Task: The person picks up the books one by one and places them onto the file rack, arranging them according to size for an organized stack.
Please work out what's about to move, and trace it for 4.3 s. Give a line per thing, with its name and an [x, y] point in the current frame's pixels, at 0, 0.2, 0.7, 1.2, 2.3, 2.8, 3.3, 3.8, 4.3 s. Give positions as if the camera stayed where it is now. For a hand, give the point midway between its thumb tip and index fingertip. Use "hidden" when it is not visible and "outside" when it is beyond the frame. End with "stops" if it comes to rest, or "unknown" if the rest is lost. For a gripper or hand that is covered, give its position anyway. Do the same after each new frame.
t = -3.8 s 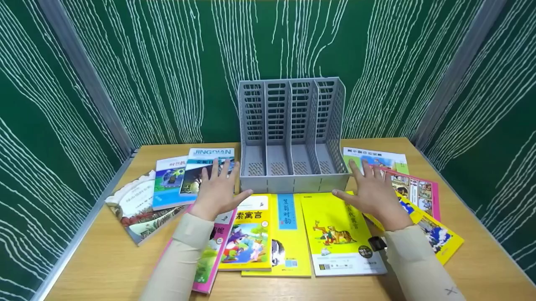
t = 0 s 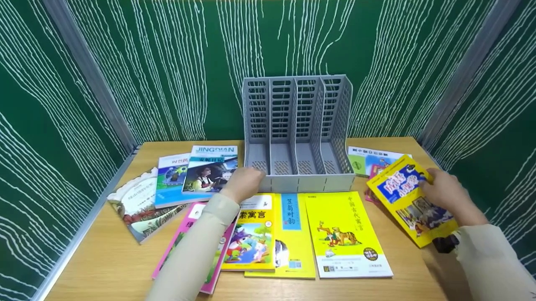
yellow book with blue title panel: [412, 201] [411, 190] [395, 161] [384, 148] [328, 154] [306, 162] [294, 169] [285, 163] [259, 141]
left hand: [274, 177] [274, 177] [273, 178] [274, 178] [285, 166] [293, 157] [293, 158] [286, 153] [260, 134]
right hand: [434, 173] [433, 164] [424, 146] [413, 136] [356, 141] [333, 150] [320, 155] [314, 154] [323, 157]

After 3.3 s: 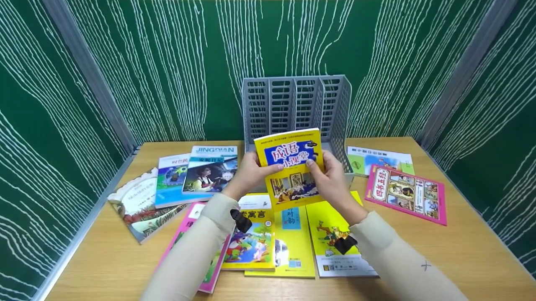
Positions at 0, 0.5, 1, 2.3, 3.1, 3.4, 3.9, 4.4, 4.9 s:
yellow book with blue title panel: [293, 169] [284, 162] [258, 140] [249, 136] [253, 144] stops
left hand: [292, 157] [285, 152] [260, 134] [254, 134] [259, 144] [257, 148] [256, 146] [256, 143] [243, 132]
right hand: [319, 154] [313, 153] [322, 157] [325, 173] [325, 174] [325, 174] [324, 174] [325, 175] [345, 158]

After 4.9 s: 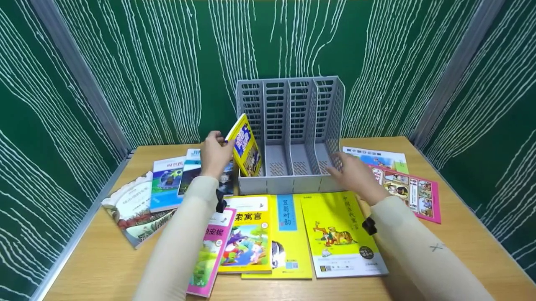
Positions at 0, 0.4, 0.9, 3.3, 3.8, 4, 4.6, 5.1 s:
pink book with framed portrait cover: [405, 193] [405, 193] [405, 193] hidden [390, 174] [385, 164] [369, 140] [351, 138]
left hand: [238, 134] [243, 131] [270, 154] [276, 176] stops
right hand: [340, 158] [365, 155] [389, 164] unknown

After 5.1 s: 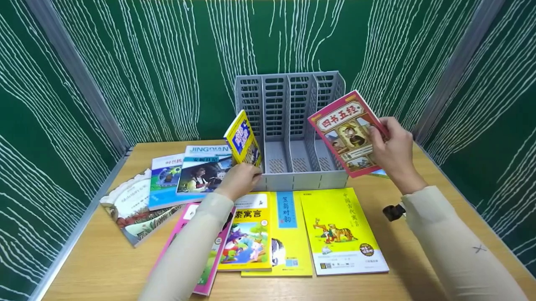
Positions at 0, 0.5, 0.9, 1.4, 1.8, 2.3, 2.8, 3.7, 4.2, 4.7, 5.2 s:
pink book with framed portrait cover: [352, 135] [327, 142] [310, 152] [295, 161] [293, 162] [267, 139] [242, 117] [244, 128] [252, 136] [252, 139] [247, 142]
left hand: [275, 172] [281, 166] [287, 157] [289, 154] [287, 154] [262, 138] [240, 121] [251, 133] [263, 143] [262, 145] [257, 149]
right hand: [383, 124] [360, 133] [340, 142] [327, 152] [322, 153] [330, 152] [325, 164] [325, 172] stops

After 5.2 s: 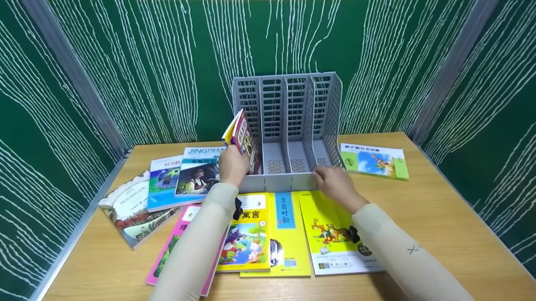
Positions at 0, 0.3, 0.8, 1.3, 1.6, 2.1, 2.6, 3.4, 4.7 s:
lime green book with cartoon cover: [374, 161] [374, 161] [374, 161] [374, 161] [374, 162] [374, 166] [378, 174] [378, 174] [383, 172]
left hand: [255, 150] [251, 151] [254, 151] [274, 163] [278, 172] stops
right hand: [323, 173] [323, 172] [348, 155] [375, 161] [379, 168] [382, 177] [386, 185] [375, 179] [384, 171]

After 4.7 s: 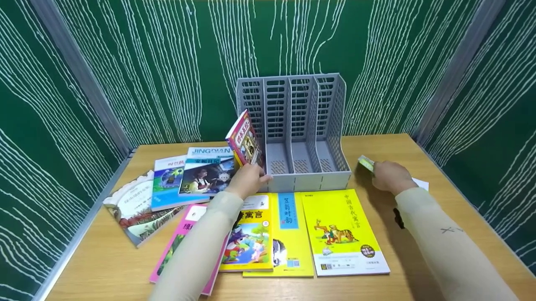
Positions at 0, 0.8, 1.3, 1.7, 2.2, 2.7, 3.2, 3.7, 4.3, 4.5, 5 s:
lime green book with cartoon cover: [386, 173] [382, 139] [387, 120] [367, 123] [334, 137] [320, 141] [310, 142] [298, 142] [280, 121] [269, 113] [249, 117]
left hand: [282, 177] [281, 176] [281, 174] [294, 162] [319, 162] [315, 156] [304, 154] [297, 150] [277, 137] [270, 131] [262, 131]
right hand: [388, 173] [396, 133] [407, 115] [391, 117] [362, 131] [346, 137] [343, 138] [327, 143] [324, 150] [325, 156] [326, 171]

